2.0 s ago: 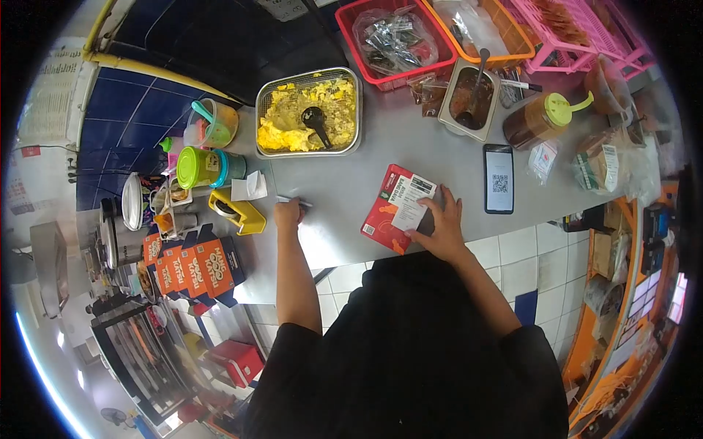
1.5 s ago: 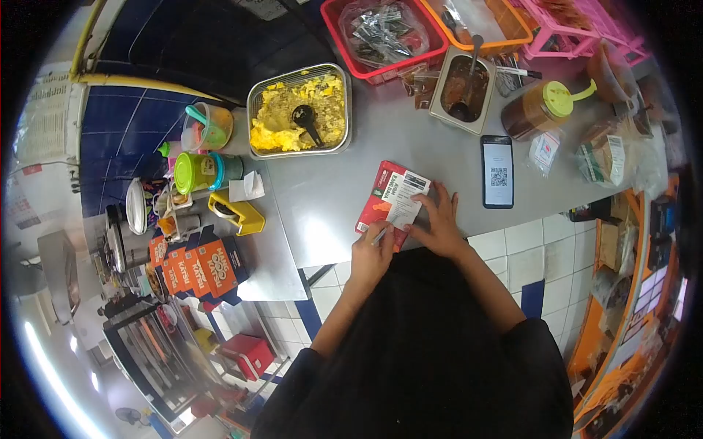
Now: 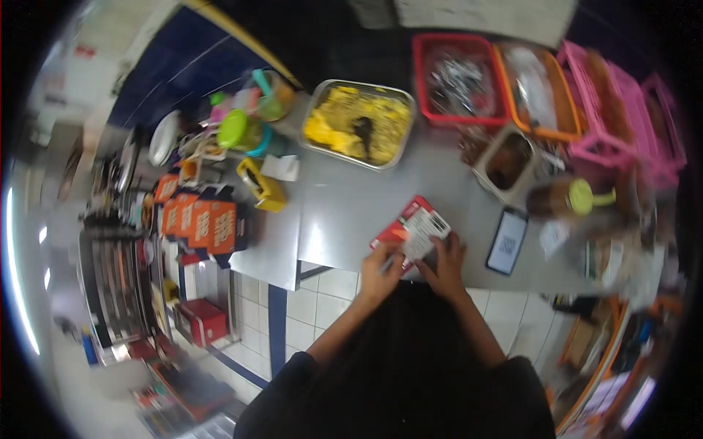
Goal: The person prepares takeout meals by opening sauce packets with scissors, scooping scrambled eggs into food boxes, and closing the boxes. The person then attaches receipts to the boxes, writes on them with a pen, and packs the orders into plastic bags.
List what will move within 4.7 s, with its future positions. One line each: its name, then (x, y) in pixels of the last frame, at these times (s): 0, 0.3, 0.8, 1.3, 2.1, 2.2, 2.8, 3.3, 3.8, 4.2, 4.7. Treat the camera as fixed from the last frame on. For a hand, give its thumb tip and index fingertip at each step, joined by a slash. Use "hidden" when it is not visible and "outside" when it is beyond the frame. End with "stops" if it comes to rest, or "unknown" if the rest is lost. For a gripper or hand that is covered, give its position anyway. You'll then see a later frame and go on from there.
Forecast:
red takeout box with receipt attached: (411, 232) (410, 231) (408, 232) (411, 236) (425, 205) (425, 205) (488, 230) hidden hidden hidden hidden
pen: (387, 263) (393, 262) (401, 254) (364, 205) hidden hidden hidden hidden hidden hidden hidden
clear plastic bag: hidden hidden hidden hidden (664, 286) (666, 279) (657, 275) hidden (607, 370) (627, 367) (622, 377)
left hand: (401, 252)/(398, 247) (407, 250)/(405, 249) (416, 245)/(412, 242) (381, 222)/(364, 227) (470, 242)/(456, 210) (480, 244)/(465, 212) (587, 287)/(572, 272) unknown
right hand: (418, 264)/(433, 236) (420, 263)/(435, 236) (422, 263)/(434, 236) (420, 263)/(441, 233) (651, 314)/(651, 313) (662, 291)/(663, 290) (648, 279)/(648, 280) (656, 335)/(657, 331) unknown

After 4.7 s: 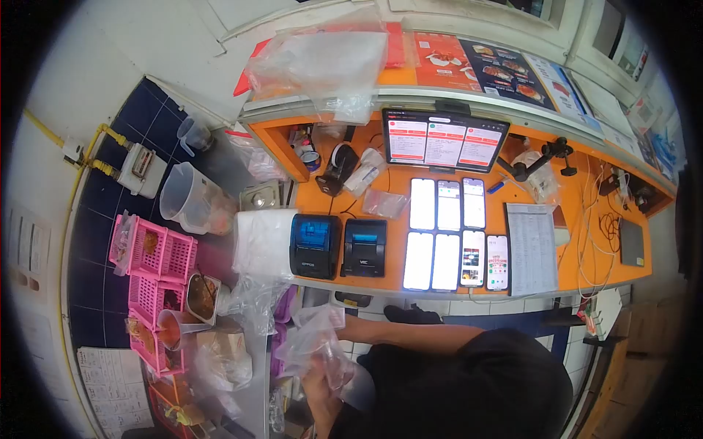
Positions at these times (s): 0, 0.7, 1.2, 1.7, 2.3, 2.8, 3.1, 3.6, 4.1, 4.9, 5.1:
clear plastic bag: (316, 346) (295, 378) (301, 382) (321, 408) outside outside outside outside outside outside outside
left hand: (309, 352)/(315, 337) (237, 404)/(239, 386) (267, 418)/(265, 405) (327, 403)/(339, 409) outside outside outside outside outside outside outside
right hand: (317, 337)/(307, 323) (382, 261)/(332, 269) (326, 364)/(319, 368) (316, 396)/(328, 403) outside outside outside outside outside outside outside

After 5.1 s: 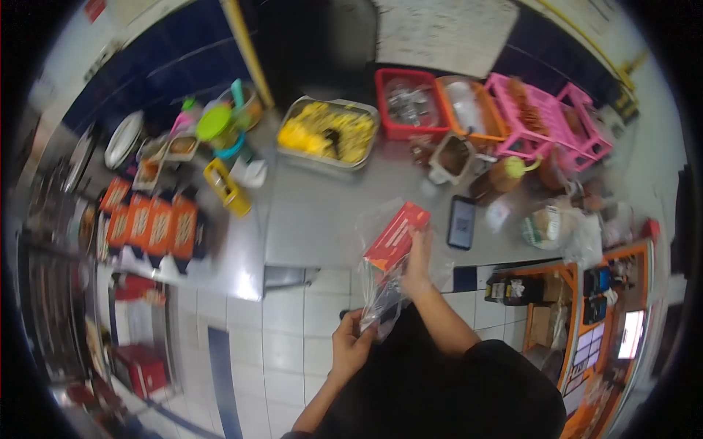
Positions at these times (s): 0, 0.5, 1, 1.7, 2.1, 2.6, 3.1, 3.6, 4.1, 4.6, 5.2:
red takeout box with receipt attached: (397, 237) (388, 210) (388, 210) (388, 210) (388, 210) (388, 210) (386, 209) (386, 208) (395, 181) (395, 181) (387, 210)
clear plastic bag: (393, 261) (401, 200) (391, 192) (389, 189) (393, 192) (385, 206) (378, 220) (384, 211) (397, 192) (395, 177) (384, 198)
left hand: (376, 323)/(369, 312) (362, 210)/(359, 214) (364, 202)/(362, 210) (363, 198)/(361, 204) (370, 200)/(367, 209) (354, 217)/(355, 217) (352, 238)/(352, 237) (363, 223)/(360, 222) (363, 211)/(346, 200) (390, 197)/(355, 163) (395, 193)/(396, 188)
right hand: (413, 227)/(419, 218) (480, 133)/(476, 134) (474, 109)/(479, 104) (479, 82)/(481, 84) (497, 66)/(497, 68) (373, 241)/(366, 241) (392, 225)/(368, 210) (407, 234)/(378, 198) (455, 162)/(454, 140) (405, 179)/(407, 148) (389, 236)/(389, 192)

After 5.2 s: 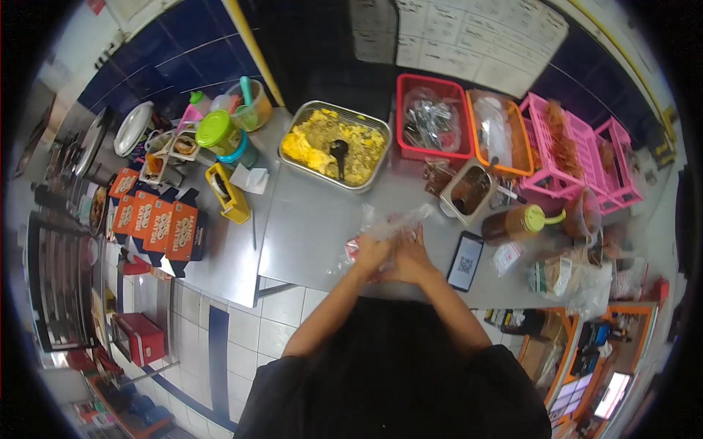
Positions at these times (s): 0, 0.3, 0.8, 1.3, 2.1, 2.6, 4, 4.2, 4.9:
red takeout box with receipt attached: (382, 248) (380, 244) (382, 248) (387, 246) (379, 247) (363, 288) (411, 257) (420, 258) (399, 259)
clear plastic bag: (382, 234) (376, 240) (373, 233) (373, 239) (393, 243) (398, 259) (409, 268) (417, 272) (399, 270)
left hand: (394, 232)/(397, 224) (390, 248)/(388, 236) (391, 236)/(389, 224) (382, 234)/(384, 232) (379, 306)/(383, 285) (336, 295)/(359, 280) (508, 190)/(503, 188) (512, 183)/(506, 178) (398, 282)/(400, 270)
right hand: (381, 275)/(388, 226) (385, 274)/(394, 234) (380, 276)/(392, 228) (385, 283)/(422, 239) (387, 233)/(384, 232) (385, 259)/(364, 239) (405, 269)/(403, 249) (411, 276)/(409, 254) (412, 283)/(414, 274)

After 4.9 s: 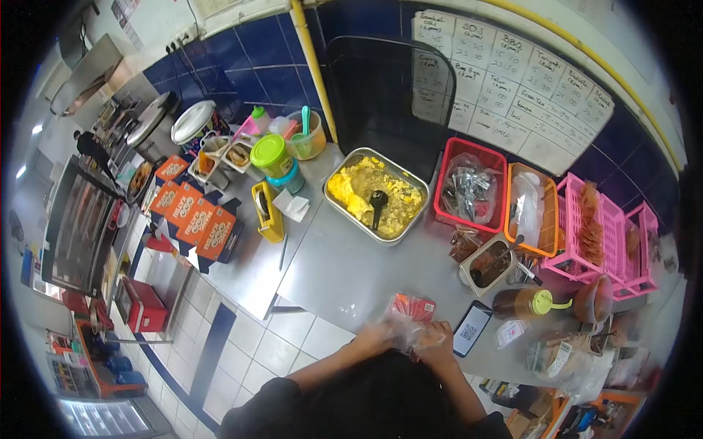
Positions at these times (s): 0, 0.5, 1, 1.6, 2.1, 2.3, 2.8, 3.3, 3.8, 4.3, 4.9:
red takeout box with receipt attached: (412, 314) (412, 314) (412, 314) (412, 314) (422, 353) (481, 392) outside hidden hidden hidden hidden
clear plastic bag: (404, 324) (417, 313) (416, 312) (417, 310) (429, 354) (483, 400) outside hidden hidden hidden hidden
left hand: (401, 334)/(405, 325) (408, 329)/(410, 330) (407, 332)/(410, 333) (403, 336)/(397, 334) (425, 358)/(437, 348) (467, 395)/(477, 394) outside outside outside outside/(537, 438) outside
right hand: (412, 339)/(416, 331) (419, 324)/(414, 333) (417, 325)/(414, 337) (418, 321)/(415, 330) (424, 371)/(427, 364) (467, 407)/(472, 399) outside unknown

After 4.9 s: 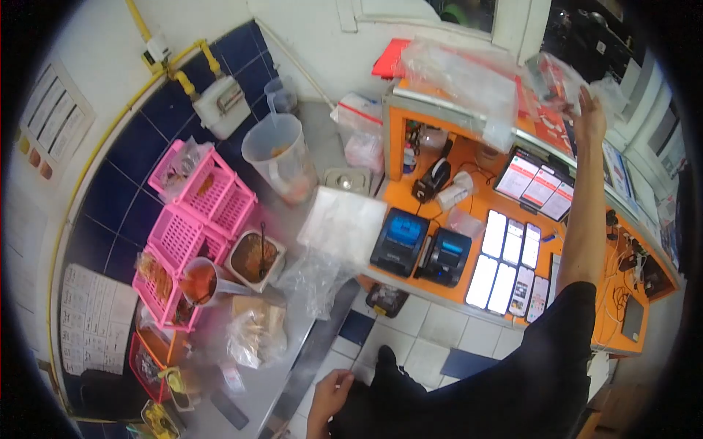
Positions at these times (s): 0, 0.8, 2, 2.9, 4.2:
left hand: (352, 376)/(350, 374) (315, 404)/(314, 403) outside outside outside
right hand: (598, 99)/(587, 88) (462, 141)/(468, 131) outside outside outside

